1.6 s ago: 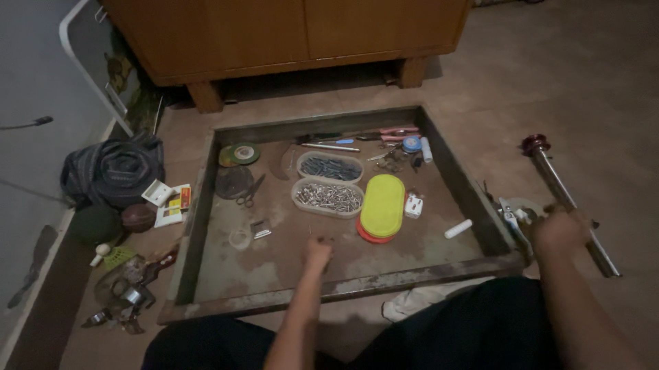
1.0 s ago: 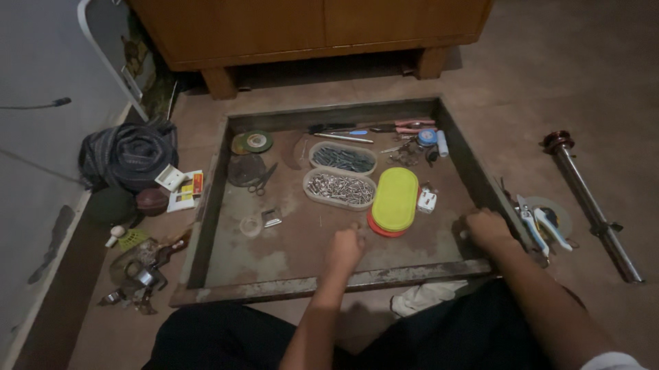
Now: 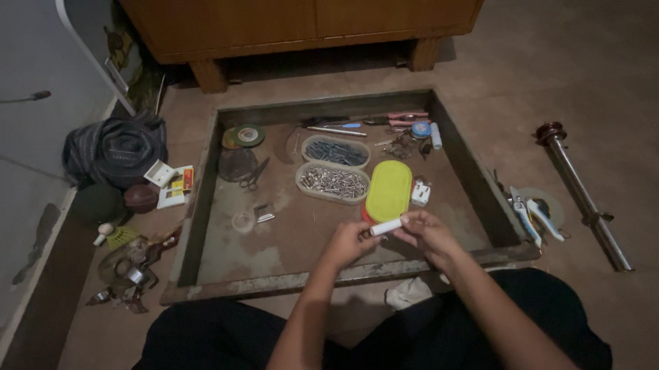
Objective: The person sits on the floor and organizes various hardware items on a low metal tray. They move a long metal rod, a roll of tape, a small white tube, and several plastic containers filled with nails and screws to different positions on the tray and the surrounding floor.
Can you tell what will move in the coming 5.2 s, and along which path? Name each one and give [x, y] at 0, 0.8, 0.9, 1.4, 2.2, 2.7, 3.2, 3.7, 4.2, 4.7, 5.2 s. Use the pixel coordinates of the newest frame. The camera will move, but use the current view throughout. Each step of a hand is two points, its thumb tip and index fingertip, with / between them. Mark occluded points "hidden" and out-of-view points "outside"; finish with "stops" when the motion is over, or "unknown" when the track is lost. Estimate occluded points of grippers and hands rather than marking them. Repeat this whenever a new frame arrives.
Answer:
small white tube: [387, 226] [361, 206] [332, 198] [151, 221] hidden hidden hidden hidden hidden hidden hidden
left hand: [379, 242]/[376, 231] [352, 217]/[355, 216] [327, 207]/[328, 209] [155, 229]/[155, 238] [234, 204]/[205, 194] [336, 237]/[307, 208] [341, 243]/[314, 214] stops
right hand: [403, 220]/[401, 218] [403, 218]/[400, 216] [407, 214]/[403, 214] [409, 215]/[404, 219] [408, 213]/[402, 217] [405, 218]/[400, 222] [431, 193]/[428, 180] [425, 188]/[424, 184] [437, 186]/[428, 180] [432, 192]/[426, 191] [426, 199]/[423, 184]

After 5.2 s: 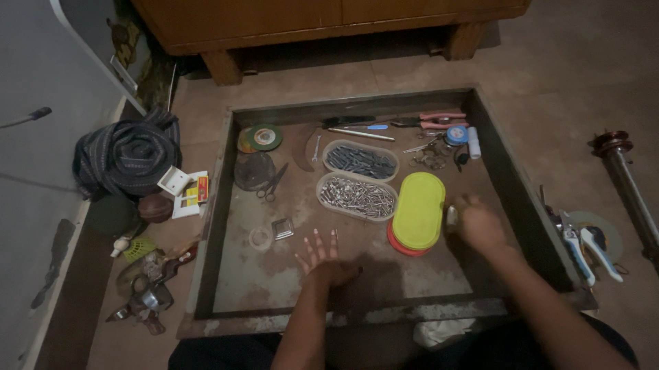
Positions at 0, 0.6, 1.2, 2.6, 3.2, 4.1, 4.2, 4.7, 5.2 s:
white plug adapter: [452, 216] [440, 231] [399, 259] [156, 252] [173, 280] stops
left hand: [363, 269]/[332, 231] [364, 257]/[334, 231] [412, 260]/[412, 248] [180, 252]/[168, 258] [182, 282]/[161, 278] [281, 247]/[258, 222] [276, 243]/[257, 221] [273, 245]/[267, 228] [268, 242]/[265, 225]
right hand: [458, 222]/[455, 203] [445, 239]/[443, 223] [413, 270]/[408, 256] [429, 254]/[427, 252] [433, 251]/[431, 249] [419, 256]/[418, 254] [419, 260]/[415, 256] [448, 184]/[454, 180] [448, 150]/[466, 128]

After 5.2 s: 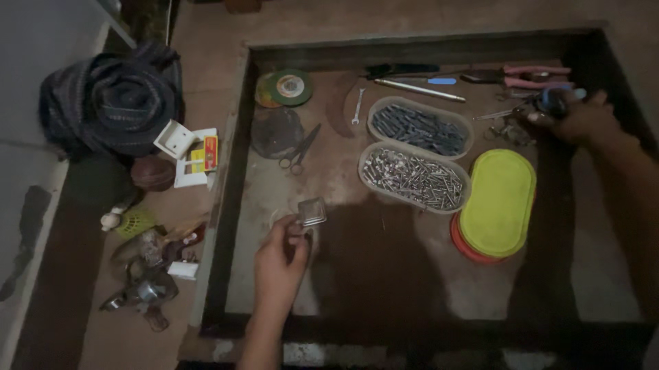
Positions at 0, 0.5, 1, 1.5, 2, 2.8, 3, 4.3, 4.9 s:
round blue tape measure: [556, 101] [559, 125] [563, 150] [581, 230] [525, 325] [538, 338] [535, 346] [529, 333] [494, 327]
pale blue-white plastic cylinder: [580, 96] hidden hidden hidden outside [491, 336] [491, 338] outside [479, 362]
left hand: [297, 238]/[293, 216] [298, 241]/[294, 220] [299, 239]/[294, 224] [299, 247]/[295, 231] outside/[495, 312] [469, 323]/[465, 298] [465, 320]/[463, 298] [489, 335]/[480, 322] [477, 303]/[476, 293]
right hand: [531, 121]/[560, 92] [536, 111]/[562, 83] [550, 166]/[574, 136] [558, 236]/[585, 213] [555, 307]/[509, 289] [544, 316]/[508, 300] [541, 321]/[510, 307] [535, 306]/[512, 303] [530, 319]/[505, 303]

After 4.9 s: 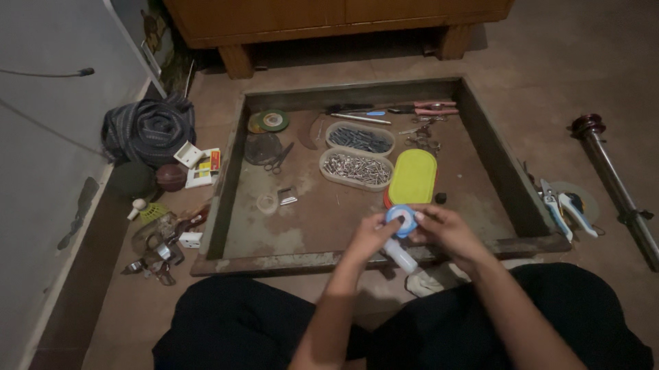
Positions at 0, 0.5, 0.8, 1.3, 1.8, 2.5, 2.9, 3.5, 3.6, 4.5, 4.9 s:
round blue tape measure: [401, 220] [398, 218] [399, 216] [313, 195] [150, 210] [160, 197] [170, 197] stops
pale blue-white plastic cylinder: [402, 257] [393, 258] [391, 256] [323, 232] [181, 212] [195, 221] [204, 226] stops
pink-handled pliers: [425, 108] [425, 108] [425, 108] [425, 108] [425, 108] [425, 108] [425, 108] [425, 108] [425, 108] [421, 119] [423, 139]
yellow oval lid: [413, 179] [413, 179] [413, 179] [413, 179] [413, 179] [413, 179] [413, 179] [413, 179] [413, 179] [413, 179] [413, 203]
left hand: [398, 223]/[400, 223] [394, 218]/[400, 225] [393, 216]/[399, 225] [309, 200]/[316, 203] [150, 202]/[158, 208] [186, 192]/[174, 196] [345, 194]/[328, 176] [362, 195]/[342, 176] stops
right hand: [421, 215]/[410, 213] [421, 213]/[417, 212] [422, 209]/[419, 209] [441, 197]/[435, 203] [446, 200]/[439, 205] [434, 199]/[427, 204] [418, 207]/[415, 213] [413, 182]/[414, 179] [426, 148]/[428, 147] [424, 132]/[429, 128] [425, 147]/[427, 141]

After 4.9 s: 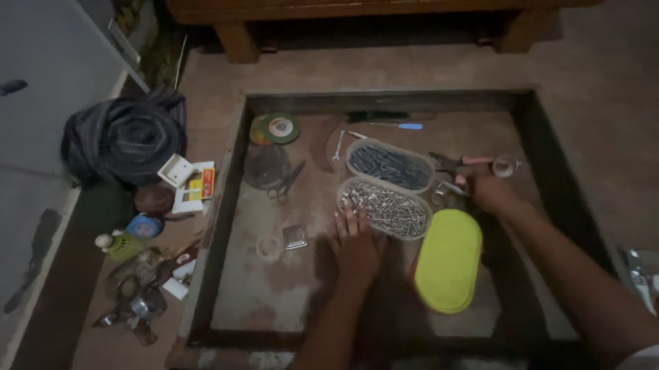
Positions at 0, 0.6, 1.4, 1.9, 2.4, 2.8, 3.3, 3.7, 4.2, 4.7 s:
pink-handled pliers: [468, 168] [492, 217] [479, 261] [463, 276] [460, 274] [487, 279] outside outside outside outside
yellow oval lid: [449, 260] [444, 274] stops
round metal cap: [505, 165] hidden hidden hidden hidden hidden [499, 293] stops
left hand: [386, 238]/[360, 208] [401, 248]/[385, 218] [442, 298]/[445, 288] [449, 307]/[451, 297] [451, 321]/[456, 291] [447, 319]/[444, 284] [433, 296]/[428, 280] [416, 275]/[413, 266] stops
right hand: [468, 175]/[470, 164] [501, 235]/[509, 212] [492, 278]/[484, 263] [461, 310]/[472, 255] [459, 342]/[462, 262] [481, 318]/[489, 263] outside [650, 279]/outside [641, 278]/[645, 271] [556, 271]/[572, 253]

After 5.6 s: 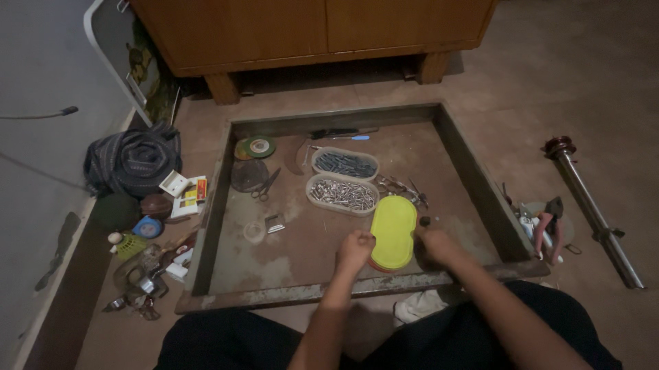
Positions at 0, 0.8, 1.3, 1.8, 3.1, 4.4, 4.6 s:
round metal cap: hidden hidden hidden hidden [419, 232] [384, 237] [362, 231]
small black cap: [424, 221] [424, 221] [430, 230] [436, 240] [405, 239] [381, 253] [370, 248]
left hand: [372, 240]/[369, 237] [372, 240]/[369, 237] [372, 240]/[369, 237] [373, 241]/[370, 237] [390, 249]/[393, 240] [382, 244]/[386, 243] [367, 238]/[371, 234]
right hand: [422, 250]/[417, 236] [435, 236]/[427, 221] [428, 237]/[427, 225] [443, 255]/[445, 234] [412, 248]/[407, 231] [398, 248]/[389, 228] [400, 242]/[394, 227]

